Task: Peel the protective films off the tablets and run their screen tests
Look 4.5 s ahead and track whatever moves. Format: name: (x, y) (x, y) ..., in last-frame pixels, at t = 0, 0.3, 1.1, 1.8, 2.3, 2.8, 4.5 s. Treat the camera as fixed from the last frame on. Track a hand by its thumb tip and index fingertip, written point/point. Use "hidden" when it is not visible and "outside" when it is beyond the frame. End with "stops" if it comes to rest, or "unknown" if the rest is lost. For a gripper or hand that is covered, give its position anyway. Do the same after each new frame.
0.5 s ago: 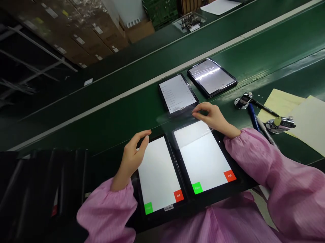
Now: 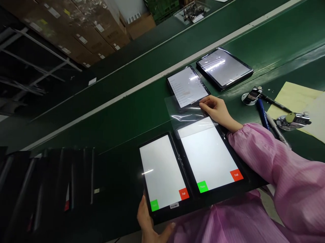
clear protective film: (188, 113) (187, 114) (190, 111) (204, 128) (200, 141) (201, 140) (215, 151)
clear protective film: (163, 173) (163, 173) (163, 173) (156, 152) stops
left hand: (167, 214)/(139, 197) (158, 209)/(144, 200) (146, 214)/(153, 215) (134, 146)/(133, 150) (134, 142)/(134, 146) stops
right hand: (198, 105)/(199, 106) (198, 104)/(199, 104) (196, 103)/(199, 104) (217, 129)/(223, 130) (210, 166)/(210, 142) (211, 163)/(208, 135) unknown

